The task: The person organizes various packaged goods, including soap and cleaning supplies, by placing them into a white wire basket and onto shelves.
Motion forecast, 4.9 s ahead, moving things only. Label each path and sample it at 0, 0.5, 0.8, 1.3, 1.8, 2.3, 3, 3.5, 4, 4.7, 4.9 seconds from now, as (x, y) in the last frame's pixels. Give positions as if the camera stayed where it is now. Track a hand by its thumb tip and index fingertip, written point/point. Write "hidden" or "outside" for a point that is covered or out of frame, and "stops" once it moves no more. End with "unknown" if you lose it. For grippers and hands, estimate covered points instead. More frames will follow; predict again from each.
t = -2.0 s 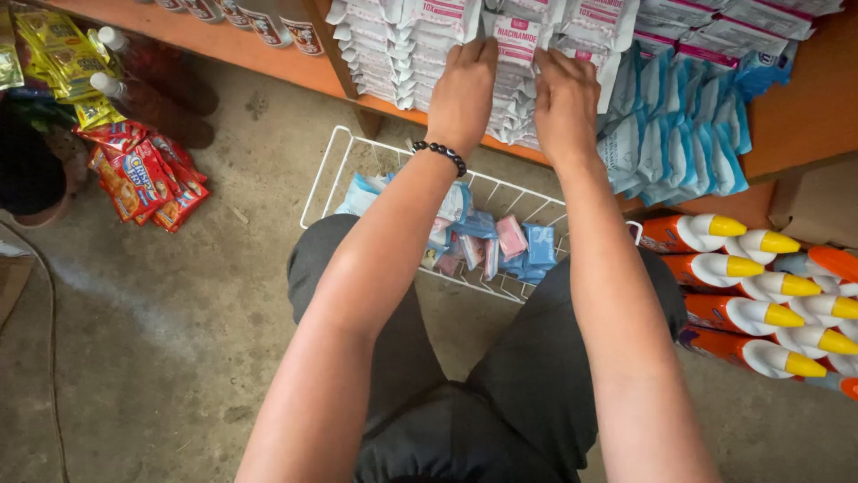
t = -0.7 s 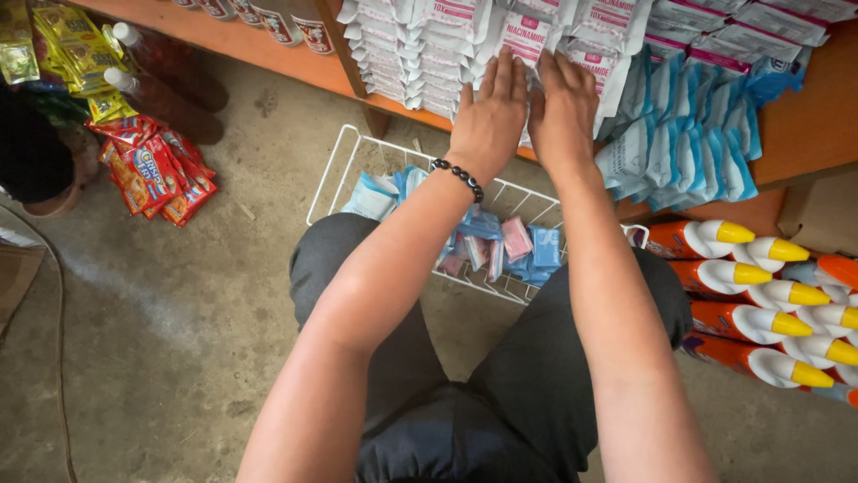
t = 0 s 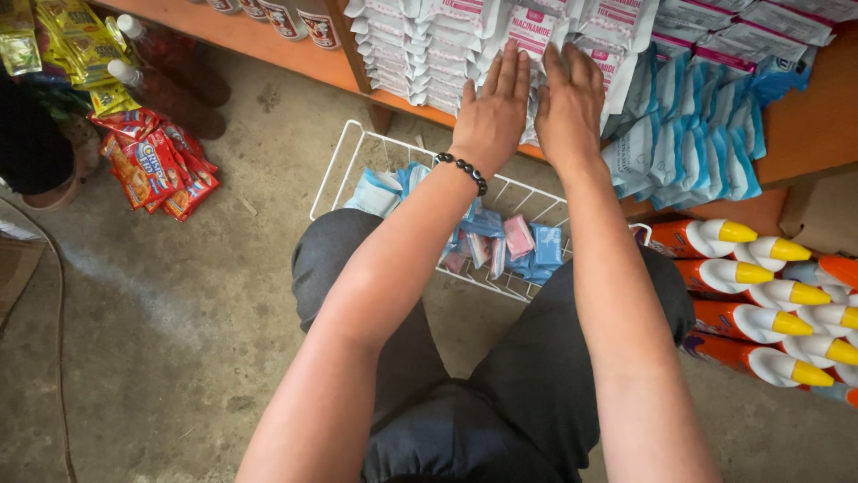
soap packet with red logo and yellow picture: hidden hidden hidden hidden hidden hidden (416, 248) (416, 248) (417, 232) (474, 235) (512, 237)
white and blue pouch: (447, 196) (447, 196) (447, 196) (447, 196) (447, 196) (449, 196) (408, 180) stops
small pink soap packet: hidden hidden hidden hidden (446, 218) (455, 230) (461, 215) (462, 197) stops
left hand: (512, 105)/(519, 52) (531, 141)/(521, 119) (499, 160)/(491, 145) (462, 206)/(454, 194) (441, 219)/(437, 220) (447, 228)/(432, 222) (448, 224)/(432, 219) (501, 257)/(501, 242) (423, 217)/(420, 213) (457, 209)/(457, 208) (449, 234)/(436, 238)
right hand: (546, 89)/(553, 45) (568, 88)/(575, 52) (576, 124)/(569, 108) (529, 239)/(525, 220) (533, 252)/(533, 250) (493, 237)/(491, 217) (528, 248)/(522, 240) (542, 245)/(540, 238) (480, 254)/(477, 252) (480, 251)/(486, 246) (532, 241)/(545, 233)

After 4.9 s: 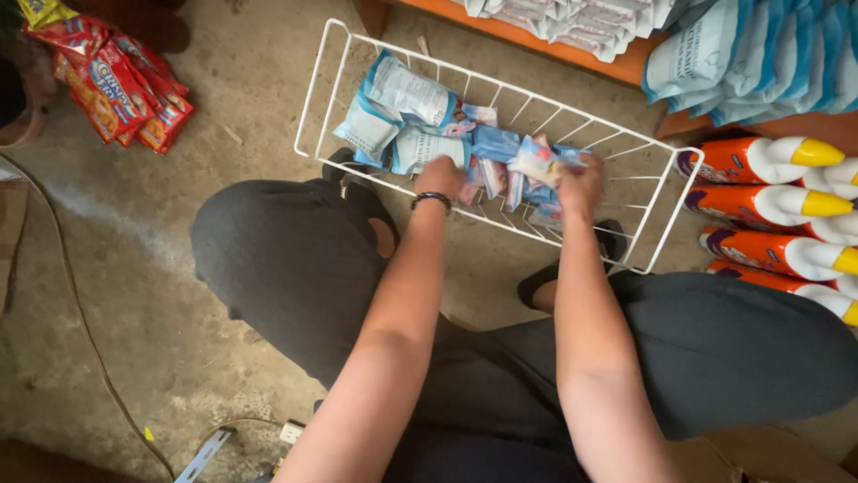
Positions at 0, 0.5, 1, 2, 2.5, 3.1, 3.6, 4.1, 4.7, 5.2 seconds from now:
pink and blue soap packet with woman's portrait: hidden hidden hidden (469, 191) (527, 160) (569, 146) (690, 84) (673, 85) (654, 145) (636, 141)
white and blue pouch: (430, 150) (440, 134) (433, 172) stops
left hand: (462, 161)/(447, 166) (466, 135)/(460, 117) (441, 171)/(435, 169) (456, 177)/(443, 163) (506, 168)/(518, 145) (539, 136)/(547, 116) (630, 103)/(623, 79) (613, 65)/(605, 55) (653, 94)/(615, 128) (626, 79)/(587, 115)
right hand: (561, 165)/(576, 155) (485, 188)/(478, 178) (476, 187)/(466, 160) (477, 202)/(481, 190) (553, 140)/(518, 151) (550, 174)/(564, 138) (756, 71)/(747, 42) (727, 95)/(743, 77) (753, 123)/(700, 145) (732, 129)/(677, 140)

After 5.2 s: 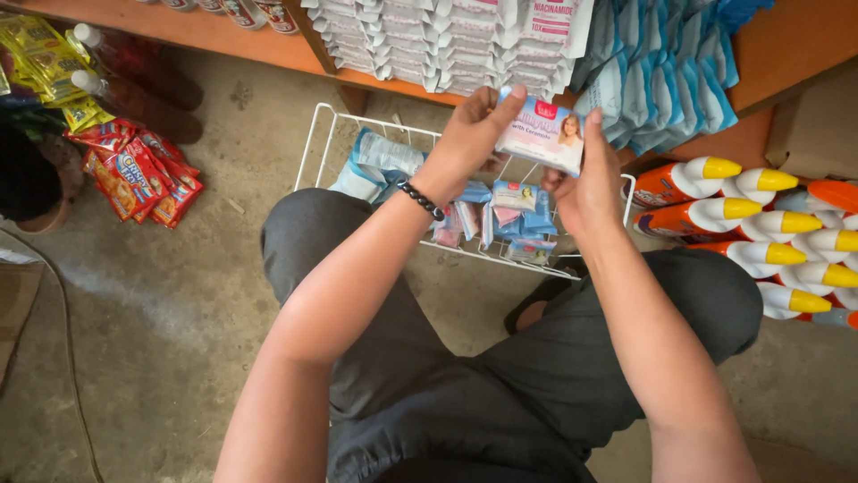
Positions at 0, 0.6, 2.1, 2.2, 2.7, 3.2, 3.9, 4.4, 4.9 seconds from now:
pink and blue soap packet with woman's portrait: (542, 131) (523, 149) (561, 140) (569, 135) (579, 115) (568, 104) (565, 91) (554, 96) (535, 89)
left hand: (520, 87)/(506, 119) (507, 89)/(498, 126) (538, 168)/(541, 155) (548, 175)/(553, 157) (553, 166)/(552, 145) (548, 161)/(549, 143) (552, 146)/(545, 131) (536, 140)/(531, 130) (484, 149)/(484, 144)
right hand: (600, 115)/(572, 130) (597, 120)/(572, 140) (548, 177)/(560, 173) (555, 173)/(567, 170) (557, 162)/(572, 157) (551, 150)/(562, 145) (547, 135)/(554, 121) (537, 140)/(556, 114) (532, 145)/(565, 122)

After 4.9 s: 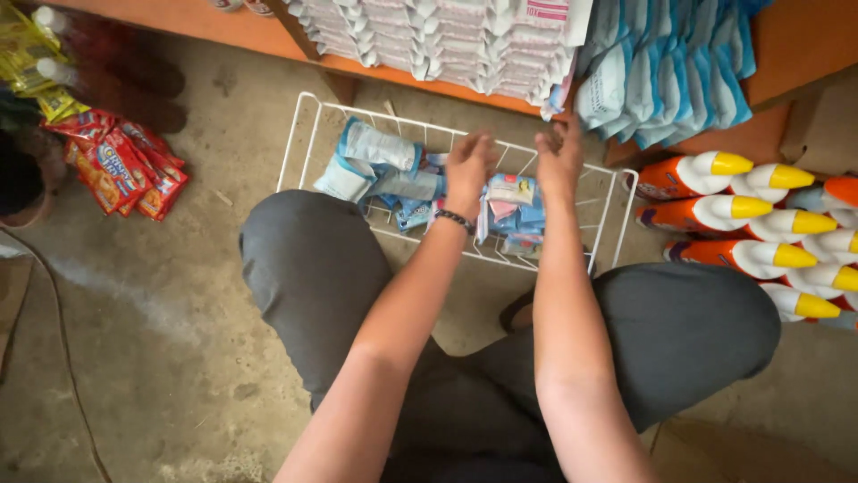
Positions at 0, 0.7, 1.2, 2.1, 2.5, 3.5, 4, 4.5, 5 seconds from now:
pink and blue soap packet with woman's portrait: hidden (465, 199) (465, 199) (465, 199) (494, 210) (515, 186) (615, 66) (604, 42) (602, 68)
left hand: (491, 139)/(491, 133) (408, 154)/(409, 150) (409, 165)/(408, 159) (483, 207)/(476, 206) (490, 213)/(480, 196) (492, 166)/(493, 172) (561, 33)/(571, 24) (541, 42)/outside (551, 46)/(555, 16)
right hand: (542, 133)/(578, 109) (583, 157)/(585, 156) (576, 160)/(578, 163) (507, 210)/(507, 207) (499, 231)/(505, 226) (538, 194)/(534, 193) (689, 58)/(649, 63) (687, 69)/(683, 46) (696, 29)/(681, 38)

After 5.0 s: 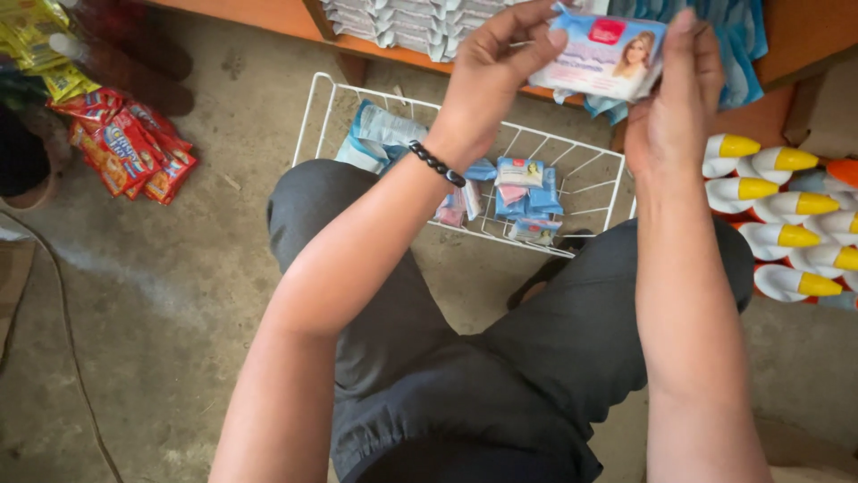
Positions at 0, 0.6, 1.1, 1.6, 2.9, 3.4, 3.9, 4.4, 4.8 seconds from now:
pink and blue soap packet with woman's portrait: (599, 56) (615, 79) (563, 72) (596, 75) (580, 36) (568, 88) (577, 106) (601, 83) (597, 84)
left hand: (553, 37)/(556, 11) (588, 54)/(573, 76) (584, 32)/(561, 30) (579, 45)/(580, 38) (539, 6)/outside (574, 45)/(560, 30) (581, 53)/(578, 50) (578, 85)/(564, 65) (569, 54)/(564, 52)
right hand: (683, 25)/(670, 33) (717, 25)/(689, 65) (589, 84)/(632, 16) (608, 60)/(623, 36) (633, 48)/(653, 19) (605, 46)/(616, 58) (604, 68)/(609, 77) (649, 73)/(639, 69) (654, 84)/(636, 75)

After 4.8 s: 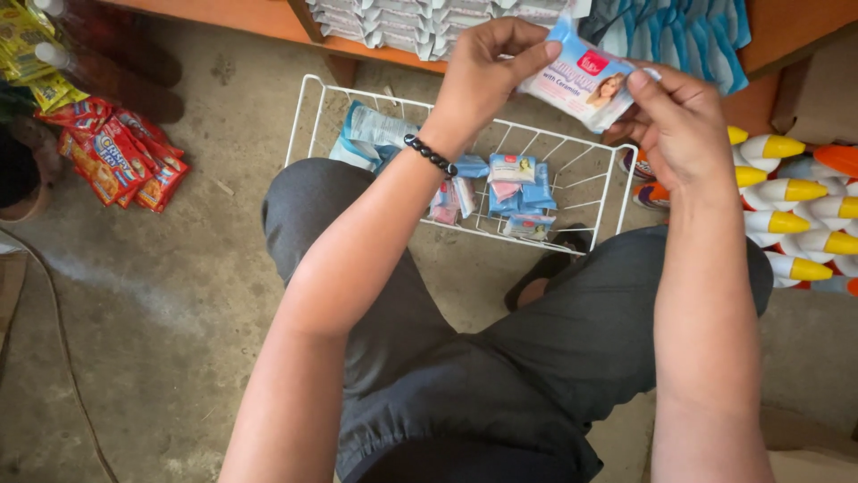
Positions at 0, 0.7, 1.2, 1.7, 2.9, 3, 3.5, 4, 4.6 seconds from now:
pink and blue soap packet with woman's portrait: (583, 78) (554, 148) (563, 135) (571, 112) (566, 97) (566, 97) (560, 87) stops
left hand: (553, 48)/(549, 46) (536, 110)/(530, 112) (553, 127)/(548, 117) (555, 117)/(555, 113) (533, 138)/(543, 131) (533, 136)/(542, 129) (523, 122)/(549, 126) (515, 114)/(551, 120) (516, 111)/(550, 119)
right hand: (640, 75)/(622, 67) (557, 168)/(566, 136) (562, 165)/(560, 152) (570, 146)/(562, 126) (556, 140)/(553, 112) (552, 139)/(552, 111) (536, 141)/(559, 105) (534, 138)/(560, 104) (539, 144)/(554, 104)

